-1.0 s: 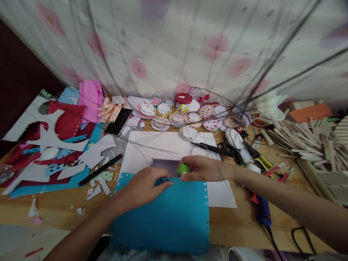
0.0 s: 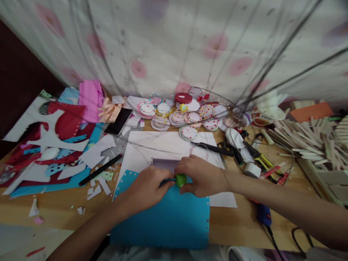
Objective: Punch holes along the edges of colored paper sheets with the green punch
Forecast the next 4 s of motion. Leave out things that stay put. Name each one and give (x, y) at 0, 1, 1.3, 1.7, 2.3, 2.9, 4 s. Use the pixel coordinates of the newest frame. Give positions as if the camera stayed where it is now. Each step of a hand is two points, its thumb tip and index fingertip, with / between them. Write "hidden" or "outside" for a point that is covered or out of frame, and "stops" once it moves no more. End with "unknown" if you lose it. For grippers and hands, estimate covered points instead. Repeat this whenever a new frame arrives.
blue paper sheet with punched edges: (162, 212) (156, 215) (155, 215) (159, 243) (168, 260) (168, 214) (154, 198)
small green paper punch: (181, 180) (178, 170) (180, 167) (184, 164) (195, 169) (219, 185) (202, 201)
left hand: (174, 183)/(174, 185) (166, 191)/(169, 177) (166, 187)/(166, 187) (151, 233)/(153, 233) (152, 241)/(153, 243) (144, 200)/(143, 198) (127, 175)/(128, 170)
right hand: (181, 194)/(180, 182) (174, 176)/(178, 180) (175, 166)/(177, 173) (181, 165)/(179, 168) (194, 168)/(188, 166) (223, 191)/(203, 178) (195, 184)/(197, 197)

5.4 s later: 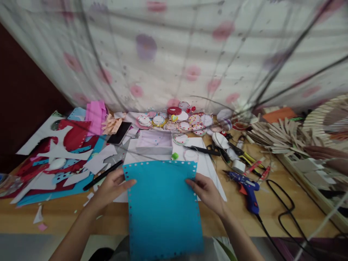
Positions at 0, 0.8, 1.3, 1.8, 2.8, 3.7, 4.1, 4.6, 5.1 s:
blue paper sheet with punched edges: (164, 209) (149, 207) (159, 205) (170, 203) (167, 192) stops
small green paper punch: (175, 156) (188, 163) (209, 161) (224, 160) (173, 156) (174, 164) (174, 164) stops
left hand: (135, 177)/(134, 176) (138, 173)/(139, 169) unknown
right hand: (187, 180)/(189, 189) (186, 168)/(187, 161) (214, 165)/(209, 158) (228, 168)/(221, 156) (177, 168)/(170, 159) (177, 177)/(170, 167) (177, 178)/(170, 170) (175, 179)/(172, 170) (174, 178)/(171, 170)

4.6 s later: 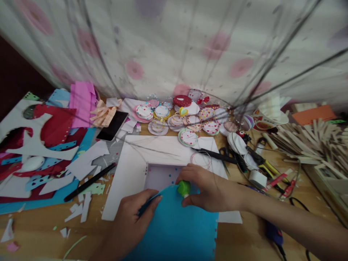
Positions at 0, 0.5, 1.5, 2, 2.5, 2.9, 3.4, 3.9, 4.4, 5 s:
blue paper sheet with punched edges: (174, 231) (174, 231) (170, 235) (166, 237) (167, 238) (168, 241) (168, 242) (168, 240) (161, 247) (163, 244)
small green paper punch: (184, 188) (181, 187) (190, 172) (187, 177) (191, 175) (187, 188) (186, 192) (186, 192) (180, 192) (183, 187)
left hand: (160, 197)/(162, 202) (159, 197)/(161, 201) (149, 203)/(152, 205) (150, 203)/(147, 214) (149, 203)/(150, 211) (152, 206)/(155, 202) (153, 206)/(157, 201) (152, 203)/(156, 200) (185, 210)/(179, 179) (173, 207)/(171, 187)
right hand: (183, 205)/(179, 190) (180, 199)/(176, 188) (188, 162)/(186, 178) (186, 169)/(179, 181) (186, 190)/(186, 183) (185, 206)/(183, 190) (186, 213)/(183, 195) (185, 208)/(183, 194) (180, 201)/(178, 188) (180, 200)/(181, 191)

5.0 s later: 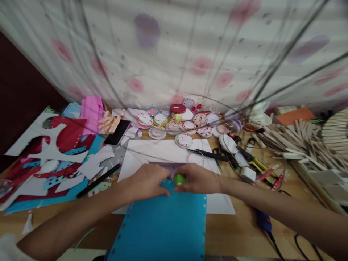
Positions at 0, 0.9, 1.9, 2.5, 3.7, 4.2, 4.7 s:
blue paper sheet with punched edges: (162, 225) (155, 226) (170, 226) (165, 223) (168, 222) (166, 229) (167, 233)
small green paper punch: (179, 180) (198, 191) (216, 185) stops
shallow lilac box: (171, 169) (163, 171) (151, 145) stops
left hand: (170, 195)/(169, 180) (139, 203)/(140, 206) (168, 181)/(167, 181) (154, 184)/(162, 179) (153, 198)/(162, 184) (147, 196)/(160, 181) (149, 198)/(158, 182)
right hand: (176, 189)/(177, 183) (195, 194)/(191, 185) (192, 185)/(188, 173) (179, 184)/(172, 180) (179, 188)/(173, 184) (180, 187)/(174, 187) (180, 188)/(176, 189)

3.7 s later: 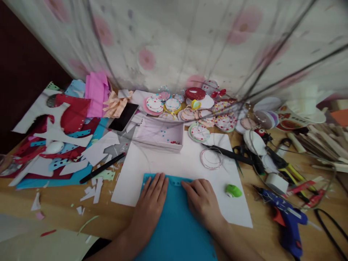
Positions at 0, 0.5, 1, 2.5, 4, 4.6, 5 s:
blue paper sheet with punched edges: (173, 225) (171, 230) (171, 234) (169, 231) (158, 223) (136, 210) (131, 207)
left hand: (158, 195)/(169, 180) (152, 191)/(166, 176) (154, 193)/(164, 177) (160, 192)/(172, 181) (154, 186)/(156, 164) (169, 184)/(159, 155) (163, 189)/(159, 156)
right hand: (189, 188)/(181, 182) (190, 187)/(182, 185) (190, 188)/(184, 187) (184, 200)/(177, 184) (193, 197)/(194, 180) (239, 162)/(233, 154) (236, 154)/(235, 150)

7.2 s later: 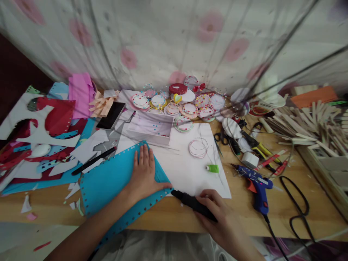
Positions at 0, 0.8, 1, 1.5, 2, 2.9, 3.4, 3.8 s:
blue paper sheet with punched edges: (120, 190) (119, 189) (119, 189) hidden hidden (123, 200) (124, 200) hidden
black utility knife: (194, 204) (193, 202) (193, 201) (193, 199) (192, 201) (183, 192) (177, 179) (173, 171)

